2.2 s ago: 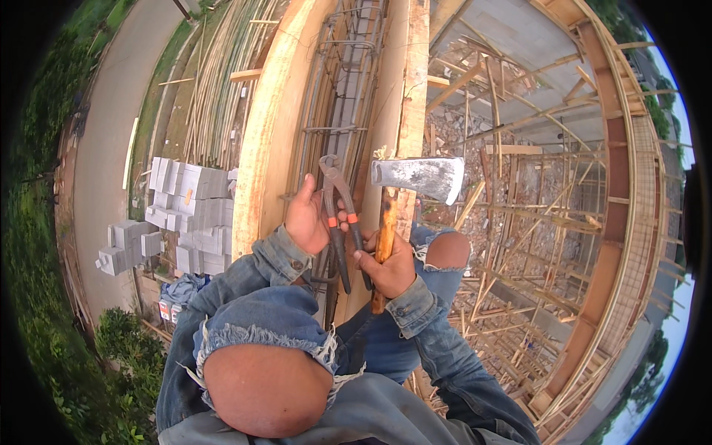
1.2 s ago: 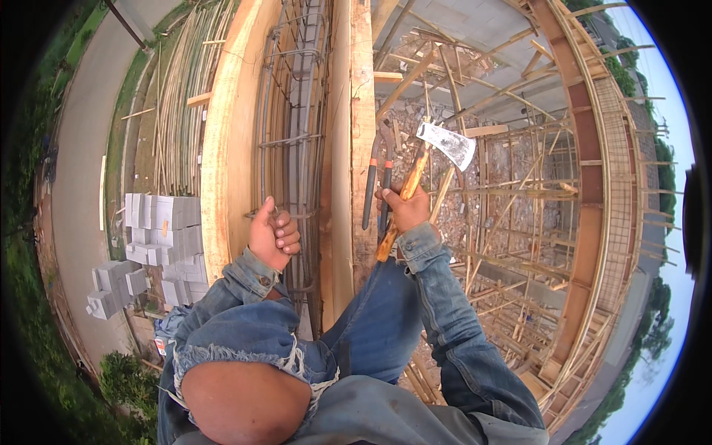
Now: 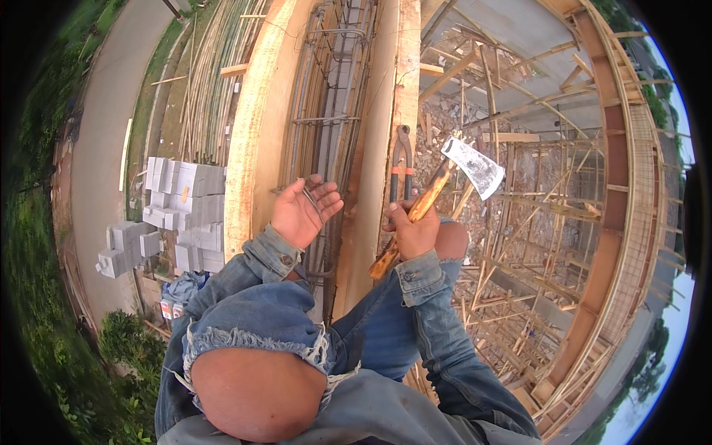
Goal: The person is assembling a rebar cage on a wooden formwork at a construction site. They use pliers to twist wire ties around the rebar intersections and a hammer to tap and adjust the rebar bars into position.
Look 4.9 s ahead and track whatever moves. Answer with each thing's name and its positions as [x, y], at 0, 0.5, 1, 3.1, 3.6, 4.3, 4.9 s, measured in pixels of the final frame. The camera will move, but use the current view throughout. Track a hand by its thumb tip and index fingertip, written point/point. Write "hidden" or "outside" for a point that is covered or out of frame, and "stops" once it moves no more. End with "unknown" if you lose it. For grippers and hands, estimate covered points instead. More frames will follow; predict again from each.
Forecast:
hatchet with wooden handle: [438, 185] [361, 188] [367, 192] [310, 139] [256, 119] [279, 112] [273, 137]
pliers with black and orange handles: [402, 170] [395, 142] stops
left hand: [299, 180]/[317, 181] [292, 180]/[311, 178] [281, 175]/[319, 179] [245, 136]/[243, 133] [252, 135]/[249, 131] [260, 135]/[257, 131] [259, 134]/[257, 130]
right hand: [394, 206]/[402, 205] [322, 219]/[334, 211] [326, 220]/[338, 217] [329, 193]/[336, 177] [284, 149]/[287, 129] [296, 145]/[301, 131] [297, 159]/[297, 142]

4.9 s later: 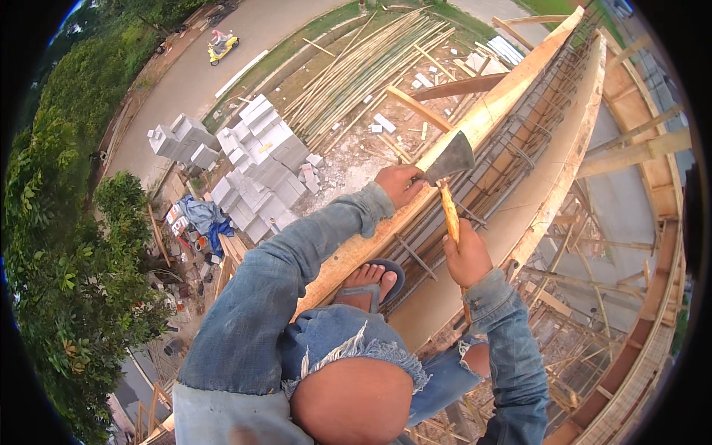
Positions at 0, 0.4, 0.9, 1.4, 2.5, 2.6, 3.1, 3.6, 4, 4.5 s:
hatchet with wooden handle: [448, 206] [483, 178] [556, 132] [542, 133] [444, 161] [436, 155] [434, 186] stops
thin tie wire: hidden hidden hidden hidden hidden hidden [488, 126] [490, 125] [498, 129] [633, 96]
left hand: [422, 184]/[421, 178] [421, 183]/[419, 177] [389, 160]/[391, 164] [387, 159]/[389, 165] [383, 155]/[385, 161] [386, 157]/[385, 164] [410, 184]/[398, 177] [413, 186]/[399, 180] [412, 185]/[398, 180] [410, 179]/[393, 175]
right hand: [449, 235]/[457, 222] [480, 211]/[486, 200] [535, 182]/[542, 171] [517, 185]/[527, 170] [435, 193]/[444, 193] [429, 183]/[444, 181] [492, 153]/[495, 152] [493, 151]/[494, 135] [498, 136]/[498, 132] [638, 93]/[633, 92]

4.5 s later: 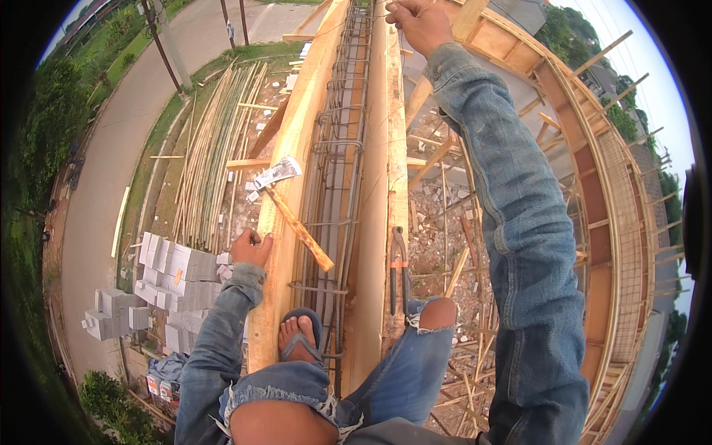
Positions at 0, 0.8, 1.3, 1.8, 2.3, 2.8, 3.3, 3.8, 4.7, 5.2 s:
thin tie wire: [387, 16] [545, 149] [543, 276] [513, 177] [463, 103] [464, 135] [377, 132] [284, 293] hidden hidden
left hand: [269, 236]/[255, 243] [512, 238]/[464, 197] [543, 286]/[516, 260] [526, 219]/[490, 217] [475, 157]/[455, 216] [395, 144]/[326, 154] [175, 159]/[141, 170] [174, 273]/[157, 275] [425, 262]/[408, 242] [418, 275]/[410, 274]
right hand: [389, 8]/[388, 11] [557, 134]/[550, 144] [581, 261]/[553, 277] [541, 247]/[499, 181] [503, 164]/[463, 195] [541, 154]/[528, 129] [533, 156]/[512, 139] [444, 265]/[441, 259] [392, 282]/[388, 273] [425, 275]/[432, 272]

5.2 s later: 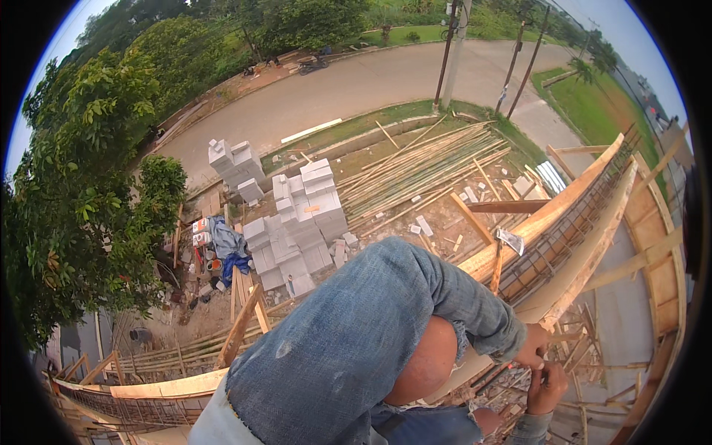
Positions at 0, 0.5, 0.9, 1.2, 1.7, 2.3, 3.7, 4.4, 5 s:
thin tie wire: hidden [561, 352] [554, 351] [566, 359] [564, 368] [545, 343] [532, 291] [562, 270] [534, 263]
left hand: [537, 364]/[529, 362] [544, 343]/[538, 344] [538, 347]/[529, 348] [532, 356]/[525, 355] [526, 360]/[518, 356] [521, 346]/[509, 339] [492, 179]/[494, 173] [477, 184]/[470, 180] [549, 211]/[547, 235]
right hand: [538, 368]/[543, 369] [575, 374]/[581, 370] [581, 360]/[576, 353] [599, 373]/[599, 364] [609, 377]/[608, 370] [545, 374]/[550, 374] [522, 409]/[524, 408] [609, 361]/[599, 360] [536, 289]/[525, 288]

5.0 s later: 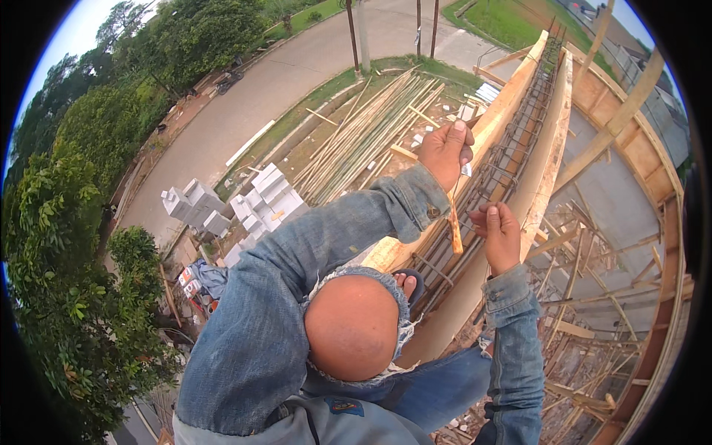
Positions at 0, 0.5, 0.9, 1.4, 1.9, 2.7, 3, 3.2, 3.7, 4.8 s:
thin tie wire: [473, 178] [473, 169] [408, 248] [409, 266] [412, 251] [421, 254] [414, 248] [412, 247] [400, 256] [402, 234]
left hand: [461, 118]/[471, 144] [446, 92]/[464, 110] [410, 190]/[408, 206] [410, 229]/[390, 230] [418, 203]/[412, 192] [415, 205]/[410, 201] [418, 208]/[411, 206] [418, 215]/[407, 213] [411, 222]/[404, 216] [410, 223]/[409, 221]
right hand: [491, 204]/[480, 207] [481, 181]/[466, 187] [428, 284]/[422, 295] [427, 313]/[419, 323] [428, 299]/[418, 307] [437, 311]/[425, 307] [415, 317]/[413, 307] [394, 328]/[404, 309] [385, 331]/[394, 311] [407, 236]/[410, 236]

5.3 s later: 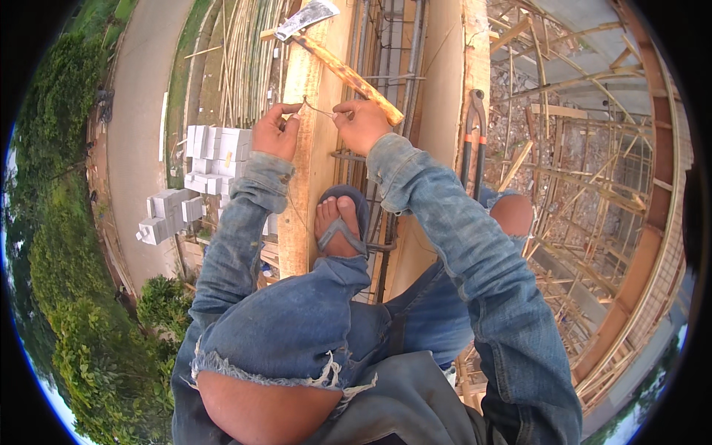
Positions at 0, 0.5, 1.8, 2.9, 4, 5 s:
hatchet with wooden handle: [334, 65] [334, 65] [334, 65] [331, 65] [395, 39] [362, 47]
left hand: [296, 118]/[298, 109] [292, 116]/[296, 108] [297, 135]/[299, 132] [313, 132]/[309, 128] [320, 132]/[316, 130] [320, 133]/[317, 130]
right hand: [336, 116]/[339, 114] [334, 116]/[337, 119] [313, 144]/[312, 129] [342, 91]/[342, 87] [371, 117]/[385, 107] [368, 120]/[383, 103]

